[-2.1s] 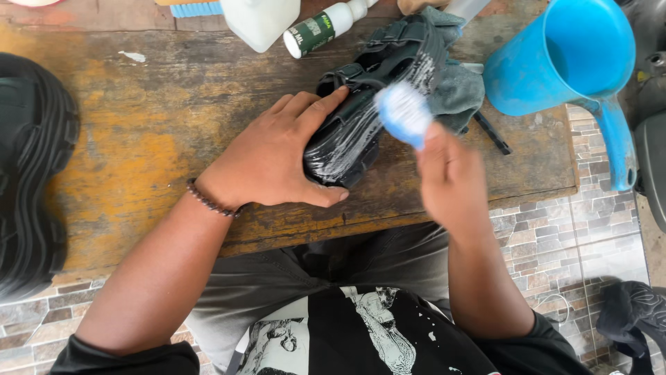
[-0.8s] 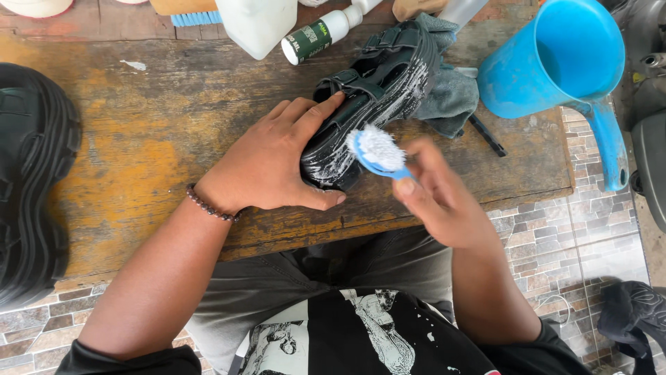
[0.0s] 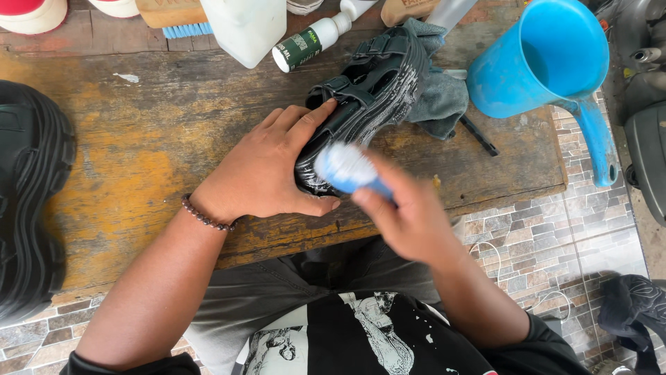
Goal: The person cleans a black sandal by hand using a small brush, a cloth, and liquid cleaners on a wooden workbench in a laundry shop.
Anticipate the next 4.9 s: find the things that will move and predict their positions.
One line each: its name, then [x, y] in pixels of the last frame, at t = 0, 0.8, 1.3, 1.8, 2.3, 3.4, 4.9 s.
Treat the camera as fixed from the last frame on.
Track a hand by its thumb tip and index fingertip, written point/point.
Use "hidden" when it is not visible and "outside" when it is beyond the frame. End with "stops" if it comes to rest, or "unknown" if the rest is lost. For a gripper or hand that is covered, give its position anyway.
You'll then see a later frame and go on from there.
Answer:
blue scrub brush with white bristles: [383, 190] [391, 186] [371, 207] [438, 129] [442, 107] [394, 178] [421, 150]
right hand: [358, 196]/[354, 153] [364, 191]/[369, 144] [341, 215]/[340, 168] [421, 130]/[429, 91] [423, 106]/[442, 67] [373, 183]/[380, 138] [399, 148]/[418, 107]

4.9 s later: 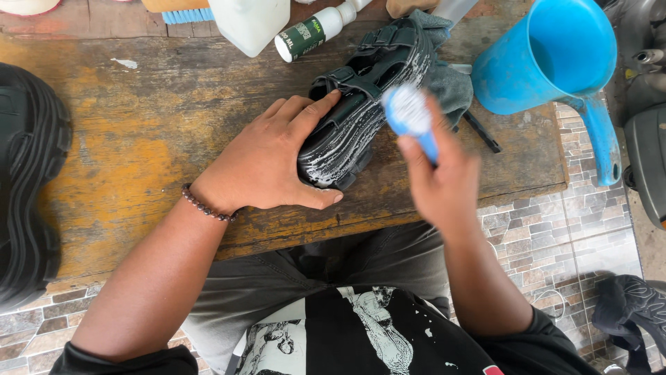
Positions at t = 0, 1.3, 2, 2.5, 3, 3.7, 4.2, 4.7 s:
blue scrub brush with white bristles: [427, 144] [406, 196] [425, 141] [447, 109] [412, 142] [374, 211] [382, 192] [409, 158]
left hand: [337, 198]/[337, 93] [332, 207]/[335, 91] [332, 204]/[336, 92] [332, 204]/[336, 92] [332, 204]/[334, 92] [325, 208]/[336, 93] [334, 204]/[336, 91] [330, 204]/[335, 91]
right hand: [405, 142]/[425, 100] [380, 195]/[391, 152] [404, 140]/[422, 99] [427, 108]/[444, 67] [390, 139]/[403, 97] [340, 215]/[341, 170] [351, 198]/[352, 153] [382, 158]/[391, 113]

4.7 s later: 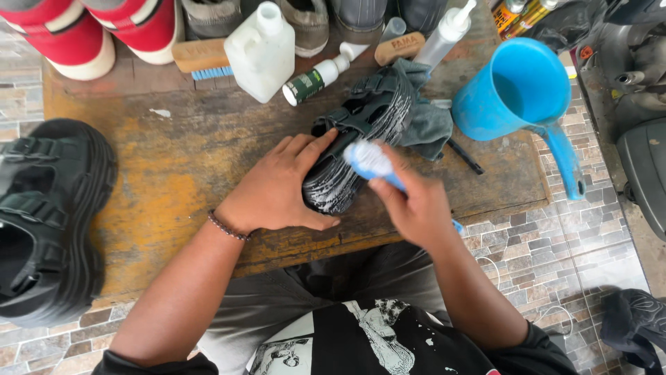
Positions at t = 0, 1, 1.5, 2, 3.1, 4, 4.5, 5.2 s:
black platform sandal: [359, 139] [362, 133] [363, 134] [361, 132] [350, 130] [348, 126] [332, 123] [324, 101]
blue scrub brush with white bristles: [399, 184] [399, 191] [391, 201] [402, 185] [429, 174] [393, 174] [399, 152] [403, 151]
left hand: [332, 225]/[334, 131] [335, 221]/[335, 127] [338, 222]/[335, 127] [337, 220]/[334, 126] [318, 218]/[334, 133] [329, 173]/[324, 140] [315, 152]/[316, 134] [296, 143]/[297, 132]
right hand: [376, 185]/[381, 148] [368, 197]/[366, 160] [363, 209]/[358, 170] [373, 187]/[366, 150] [411, 179]/[407, 138] [372, 173]/[362, 139] [382, 152]/[372, 123] [388, 152]/[378, 151]

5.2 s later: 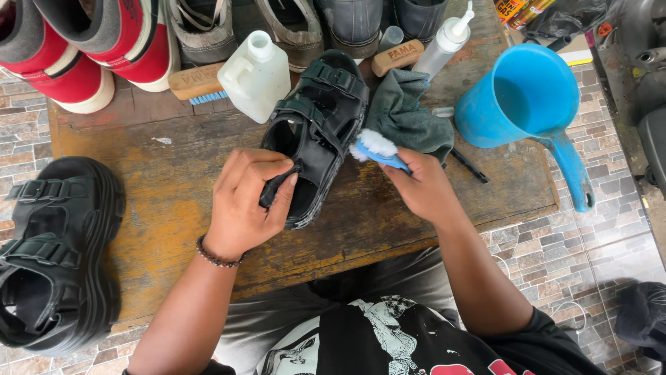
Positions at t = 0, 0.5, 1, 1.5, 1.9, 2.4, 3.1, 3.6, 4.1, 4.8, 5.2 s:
black platform sandal: [316, 135] [315, 137] [325, 142] [332, 156] [332, 151] [332, 151] [332, 151] [332, 151] [332, 151] [328, 155] [326, 155]
blue scrub brush with white bristles: [403, 167] [401, 170] [419, 180] [420, 194] [384, 198] [375, 152] [378, 151] [384, 152] [397, 181] [386, 190] [407, 182]
small white bottle cap: hidden hidden [385, 163] [385, 163] [336, 180] [324, 170] [334, 172] [292, 134] [262, 134] [242, 156] [242, 156]
left hand: [292, 174]/[292, 165] [297, 173]/[298, 169] [304, 180]/[305, 174] [319, 181]/[308, 159] [325, 194]/[339, 162] [317, 179]/[319, 157] [323, 186]/[328, 164] [287, 153]/[288, 120] [264, 151]/[258, 125] [321, 194]/[322, 137] [321, 191]/[327, 139]
right hand: [388, 168]/[378, 166] [381, 163]/[377, 165] [393, 170]/[396, 167] [399, 187]/[400, 193] [360, 192]/[347, 189] [359, 155]/[342, 149] [362, 149]/[343, 144] [367, 155]/[353, 142] [374, 187]/[367, 140] [350, 192]/[342, 163] [363, 186]/[353, 162]

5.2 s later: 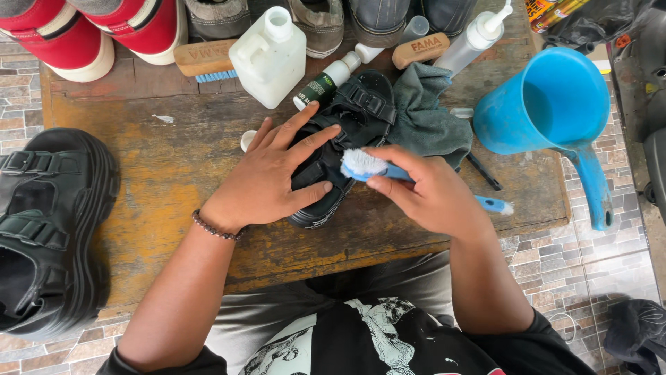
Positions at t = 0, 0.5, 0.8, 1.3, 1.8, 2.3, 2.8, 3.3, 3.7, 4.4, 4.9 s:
blue scrub brush with white bristles: [421, 182] [404, 182] [405, 181] [394, 175] [412, 169] [407, 172] [400, 176] [397, 169] [415, 169] [394, 172] [411, 166]
right hand: [374, 183]/[366, 157] [356, 189]/[343, 159] [357, 188]/[343, 161] [346, 177]/[340, 141] [358, 170]/[351, 136] [363, 184]/[348, 153] [355, 190]/[337, 160] [352, 179]/[338, 148] [373, 179]/[354, 148] [350, 181]/[336, 146] [362, 172]/[348, 138]

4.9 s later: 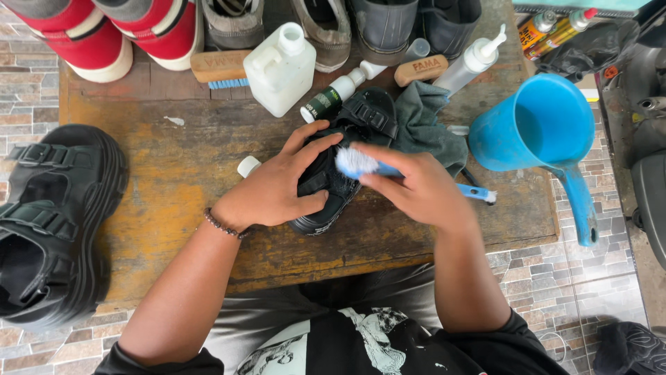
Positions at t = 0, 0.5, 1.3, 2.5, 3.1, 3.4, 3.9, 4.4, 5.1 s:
blue scrub brush with white bristles: [411, 177] [411, 192] [405, 195] [419, 170] [416, 186] [411, 195] [407, 185] [413, 192] [415, 205]
right hand: [364, 181]/[352, 148] [373, 204]/[351, 175] [368, 205]/[347, 176] [372, 176]/[362, 157] [364, 186]/[356, 168] [356, 196]/[349, 185] [351, 186]/[347, 174] [364, 190]/[356, 173] [370, 203]/[359, 183]

